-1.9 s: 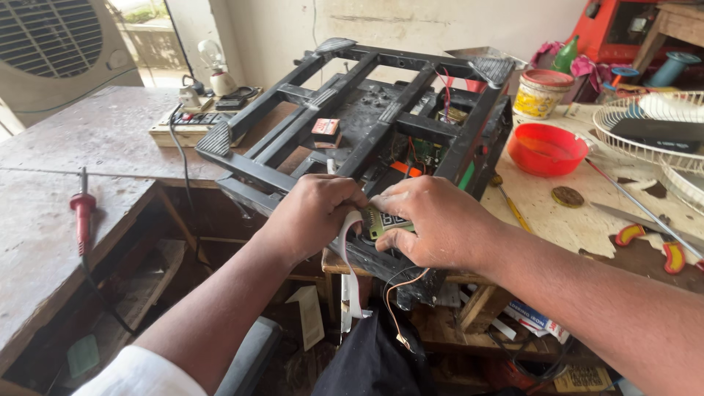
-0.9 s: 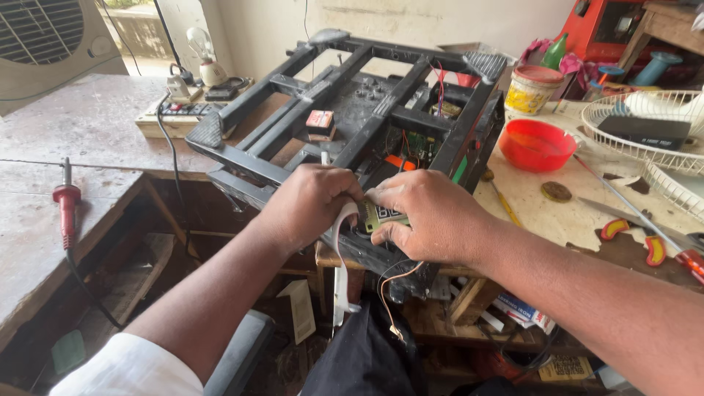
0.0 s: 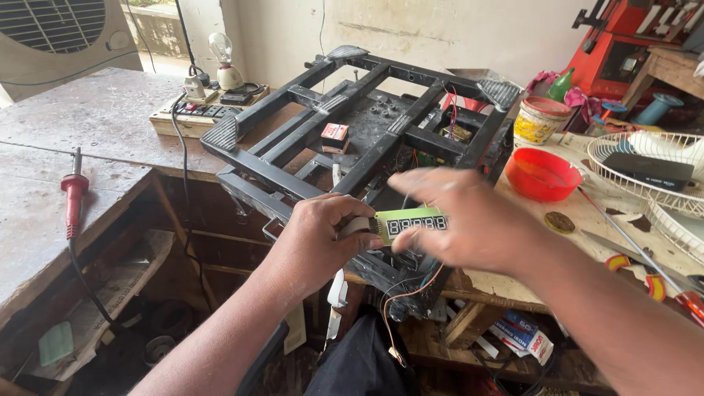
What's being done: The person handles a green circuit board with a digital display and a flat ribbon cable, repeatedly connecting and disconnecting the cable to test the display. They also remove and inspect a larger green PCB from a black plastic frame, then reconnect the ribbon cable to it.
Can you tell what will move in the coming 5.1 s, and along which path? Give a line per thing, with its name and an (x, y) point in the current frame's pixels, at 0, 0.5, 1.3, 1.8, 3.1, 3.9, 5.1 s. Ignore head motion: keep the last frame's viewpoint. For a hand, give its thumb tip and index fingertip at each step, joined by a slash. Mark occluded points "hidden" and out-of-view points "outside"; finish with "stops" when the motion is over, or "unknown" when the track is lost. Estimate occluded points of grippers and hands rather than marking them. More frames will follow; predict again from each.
green digital display board: (415, 225) (420, 221) (425, 213) (422, 200) (463, 248) (512, 244) hidden
flat grey ribbon cable: (348, 233) (347, 225) (332, 289) (342, 268) (388, 241) (380, 233) (482, 211)
left hand: (379, 247)/(371, 217) (374, 229)/(366, 215) (377, 209)/(371, 212) (374, 176)/(364, 213) (402, 258)/(401, 226) (354, 249)/(351, 226) (453, 208)/(468, 191)
right hand: (398, 238)/(394, 176) (463, 243)/(453, 206) (468, 218)/(466, 211) (464, 192)/(459, 210) (503, 273)/(507, 227) (553, 274)/(570, 220) (500, 217)/(512, 204)

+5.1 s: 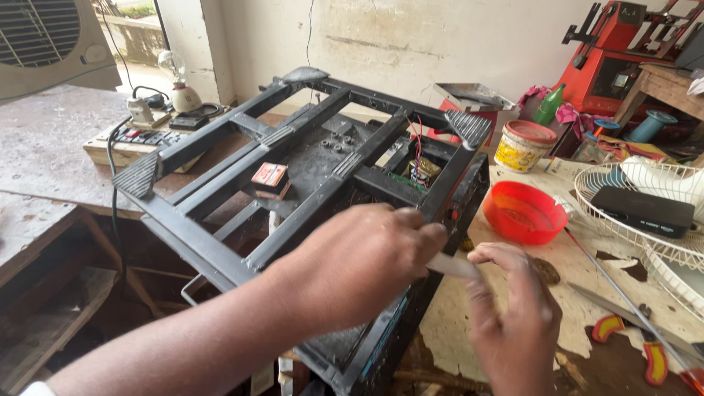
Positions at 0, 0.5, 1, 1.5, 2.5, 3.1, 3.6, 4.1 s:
green digital display board: hidden hidden (490, 242) (460, 284) hidden (442, 288) stops
flat grey ribbon cable: (451, 265) (455, 213) (599, 217) (482, 315) (466, 307) (469, 305) (469, 307) (463, 302)
larger green circuit board: (401, 185) (401, 185) (401, 185) (401, 185) (432, 203) (434, 199) (424, 174) (431, 169)
left hand: (413, 265)/(432, 244) (472, 234)/(453, 206) (383, 153)/(388, 158) (383, 172)/(393, 150) (419, 185)/(421, 176) (418, 186)/(415, 175) (410, 150)/(412, 148) (408, 134)/(424, 140)
right hand: (473, 268)/(487, 254) (485, 237)/(494, 217) (656, 194)/(631, 194) (498, 278)/(497, 260) (502, 264)/(451, 274) (491, 262)/(463, 265) (482, 280)/(468, 271) (478, 285)/(463, 275)

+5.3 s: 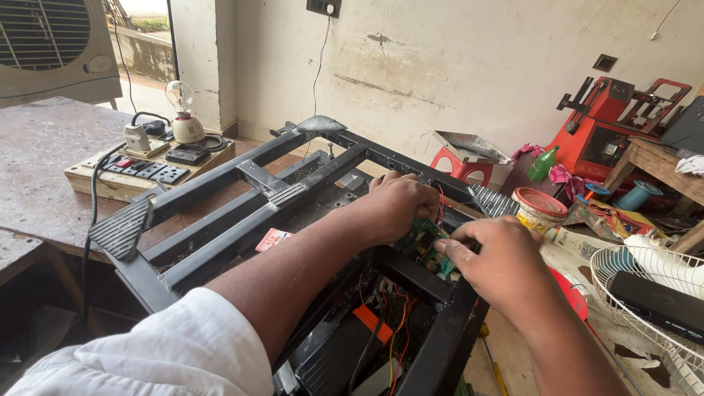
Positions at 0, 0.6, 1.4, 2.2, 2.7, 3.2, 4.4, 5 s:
larger green circuit board: (427, 242) (445, 236) (422, 222) (415, 214) (420, 219) (425, 222) (426, 222) (433, 208)
pliers with red and yellow handles: hidden hidden outside outside outside outside (627, 394) (534, 215)
left hand: (428, 215)/(434, 217) (467, 253)/(438, 218) (403, 214)/(411, 205) (413, 206)/(407, 199) (413, 209)/(414, 199) (410, 214)/(418, 198) (414, 215)/(417, 204) (425, 211)/(424, 199)
right hand: (437, 242)/(449, 240) (455, 211)/(464, 228) (589, 298)/(587, 283) outside outside outside outside/(610, 367) (550, 264)/(521, 206)

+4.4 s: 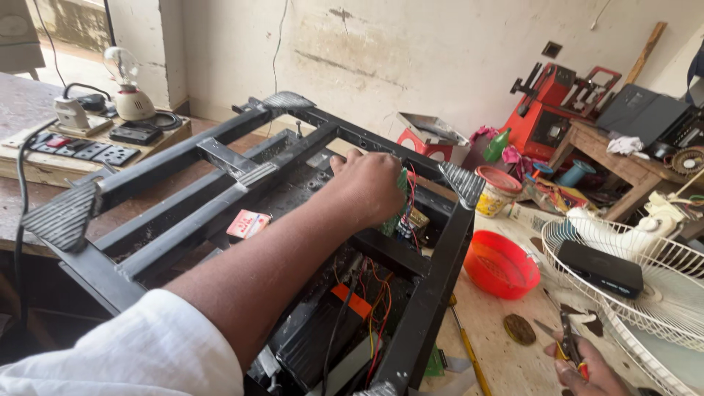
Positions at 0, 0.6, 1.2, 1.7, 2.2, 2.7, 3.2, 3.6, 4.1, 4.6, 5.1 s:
larger green circuit board: (396, 201) (403, 187) (416, 177) (420, 174) (416, 171) (408, 172) (404, 191) (400, 205) (416, 204) (401, 224) (399, 222)
pliers with red and yellow handles: (568, 345) (496, 189) (467, 189) (462, 191) (448, 203) (518, 328) (507, 357) stops
left hand: (384, 195)/(386, 184) (396, 190)/(394, 178) (415, 190)/(405, 180) (417, 191)/(407, 185) (413, 186)/(397, 186) (406, 183)/(391, 182) (388, 216)/(386, 195) (394, 186)/(391, 192) (405, 187)/(401, 196) (408, 178)/(409, 140) (351, 248)/(353, 239)
right hand: (553, 350)/(553, 324) (508, 237)/(483, 183) (481, 230)/(479, 198) (482, 233)/(476, 195) (479, 224)/(484, 218) (510, 345)/(540, 332) (499, 277)/(517, 259) (436, 211)/(432, 181) (404, 220)/(420, 166) (408, 224)/(413, 203) (414, 229)/(413, 218)

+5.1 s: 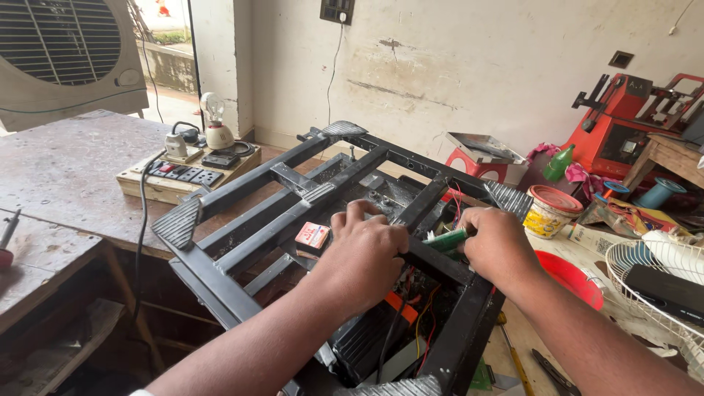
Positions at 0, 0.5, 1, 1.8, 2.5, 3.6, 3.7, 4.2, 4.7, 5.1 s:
larger green circuit board: (447, 240) (450, 250) (445, 265) (437, 292) hidden (434, 296) (433, 295) (430, 292) (426, 288) (423, 285)
left hand: (399, 262)/(401, 253) (403, 285)/(396, 274) (409, 286)/(404, 277) (394, 291)/(388, 275) (415, 295)/(390, 289) (412, 294)/(408, 289) (409, 294)/(408, 288) (410, 298)/(410, 289) (398, 289)/(394, 275) (383, 283)/(404, 272)
right hand: (463, 247)/(461, 236) (465, 250)/(447, 246) (446, 258)/(434, 250) (444, 265)/(443, 266) (437, 245)/(441, 242) (440, 226)/(434, 221) (440, 224)/(435, 221) (444, 224)/(438, 216) (443, 213)/(443, 213) (442, 209)/(441, 213)

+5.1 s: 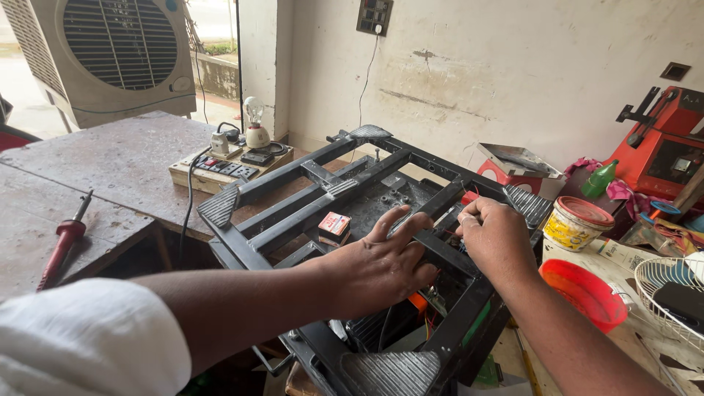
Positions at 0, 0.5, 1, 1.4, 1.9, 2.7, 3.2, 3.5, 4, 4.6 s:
larger green circuit board: (438, 284) (438, 254) (399, 271) (375, 241) (387, 245) (391, 255) (378, 249) (379, 250) (370, 238) (343, 229)
left hand: (398, 279)/(420, 270) (413, 224)/(420, 223) (353, 266)/(385, 248) (332, 243)/(344, 226) (357, 238)/(360, 229) (365, 240)/(367, 242) (346, 235)/(350, 235) (345, 236)/(350, 234) (330, 226)/(338, 228) (296, 217)/(310, 214)
right hand: (462, 214)/(462, 218) (462, 209)/(467, 206) (463, 251)/(462, 222) (463, 249)/(452, 232) (433, 233)/(441, 237) (444, 214)/(450, 242) (437, 218)/(441, 240) (451, 201)/(459, 218) (479, 216)/(528, 168) (431, 261)/(423, 249)

